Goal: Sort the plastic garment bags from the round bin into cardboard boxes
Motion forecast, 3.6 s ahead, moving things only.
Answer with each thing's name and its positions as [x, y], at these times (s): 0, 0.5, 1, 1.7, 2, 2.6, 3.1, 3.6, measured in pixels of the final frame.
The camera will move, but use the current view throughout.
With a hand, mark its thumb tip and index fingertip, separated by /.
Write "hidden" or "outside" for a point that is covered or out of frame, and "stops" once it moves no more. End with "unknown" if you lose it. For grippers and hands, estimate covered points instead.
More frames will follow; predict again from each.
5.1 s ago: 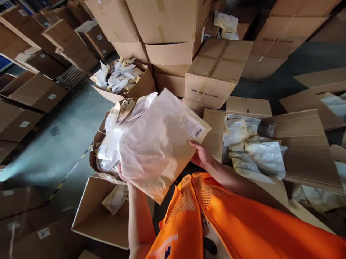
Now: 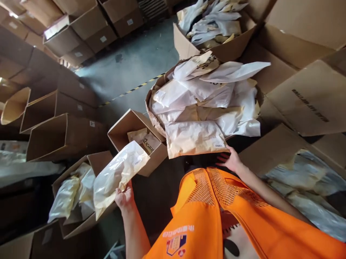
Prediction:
white and yellow garment bag with barcode label: [119, 175] [108, 196] [82, 186] stops
white and yellow plastic garment bag: [196, 138] [196, 138] [196, 138] [196, 138] [196, 138] hidden hidden [208, 134]
translucent white and yellow garment bag: [241, 108] [241, 108] [241, 108] [236, 98] [217, 117] [191, 122] [184, 126] [158, 131]
left hand: [118, 186]/[121, 175] [118, 202]/[119, 192] [106, 189]/[113, 180] [155, 149]/[157, 144] [176, 126]/[195, 127] [182, 132]/[190, 126] [176, 137]/[181, 131] [154, 141]/[158, 135]
right hand: [226, 146]/[225, 149] [219, 147]/[220, 147] [221, 135]/[230, 132] [226, 95]/[226, 96] [258, 109]/[244, 106] [245, 113]/[231, 114] [235, 112]/[226, 117] [216, 137]/[220, 133]

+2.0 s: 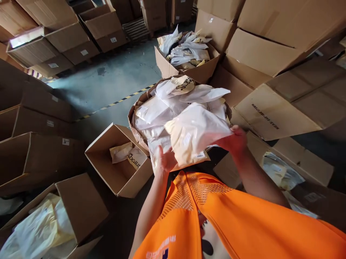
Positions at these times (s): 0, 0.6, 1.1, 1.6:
white and yellow plastic garment bag: [159, 150] hidden hidden [190, 148]
translucent white and yellow garment bag: [196, 131] [173, 137] [167, 142] [141, 149]
left hand: [158, 143]/[177, 143] [164, 149]/[171, 144] [158, 155]/[164, 149] [136, 162]/[140, 155]
right hand: [225, 127]/[214, 124] [215, 132]/[205, 132] [208, 130]/[202, 134] [197, 150]/[200, 146]

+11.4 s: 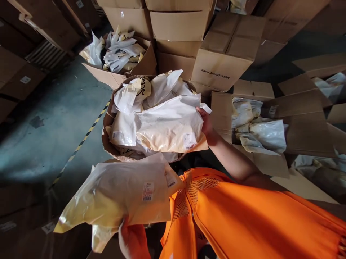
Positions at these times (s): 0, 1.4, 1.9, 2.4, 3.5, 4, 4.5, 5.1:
translucent white and yellow garment bag: [119, 196] [102, 179] [150, 134] [262, 151] hidden hidden hidden hidden
white garment bag with dark garment: [170, 126] [180, 124] [180, 124] [180, 124] [180, 124] [180, 124] [180, 125] [186, 119]
left hand: [125, 210]/[123, 206] [116, 207]/[113, 199] [156, 168]/[154, 158] [236, 162]/[231, 156] [239, 187]/[230, 183] [183, 191]/[177, 187] [156, 184]/[156, 182] [198, 119]/[196, 119]
right hand: [194, 105]/[184, 111] [175, 150]/[175, 143] [199, 155]/[194, 148] [307, 197]/[298, 183] unknown

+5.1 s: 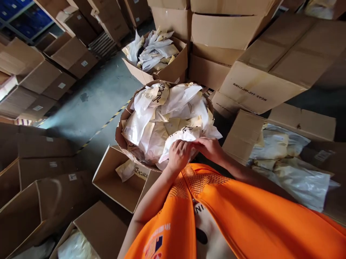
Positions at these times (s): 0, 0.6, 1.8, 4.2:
white garment bag with dark garment: [184, 140] [188, 141] [194, 144] [190, 141]
left hand: [192, 145]/[192, 145] [164, 152]/[164, 149] [173, 142]/[172, 142] [194, 165]/[190, 154]
right hand: [192, 143]/[190, 145] [204, 129]/[204, 130] [212, 149]/[212, 155] [192, 118]/[183, 123]

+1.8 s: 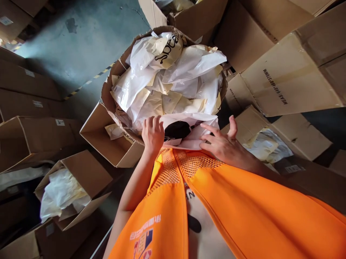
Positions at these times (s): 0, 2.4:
left hand: [163, 122]/[163, 121] [178, 149]/[179, 137]
right hand: [203, 143]/[201, 148] [195, 100]/[182, 102]

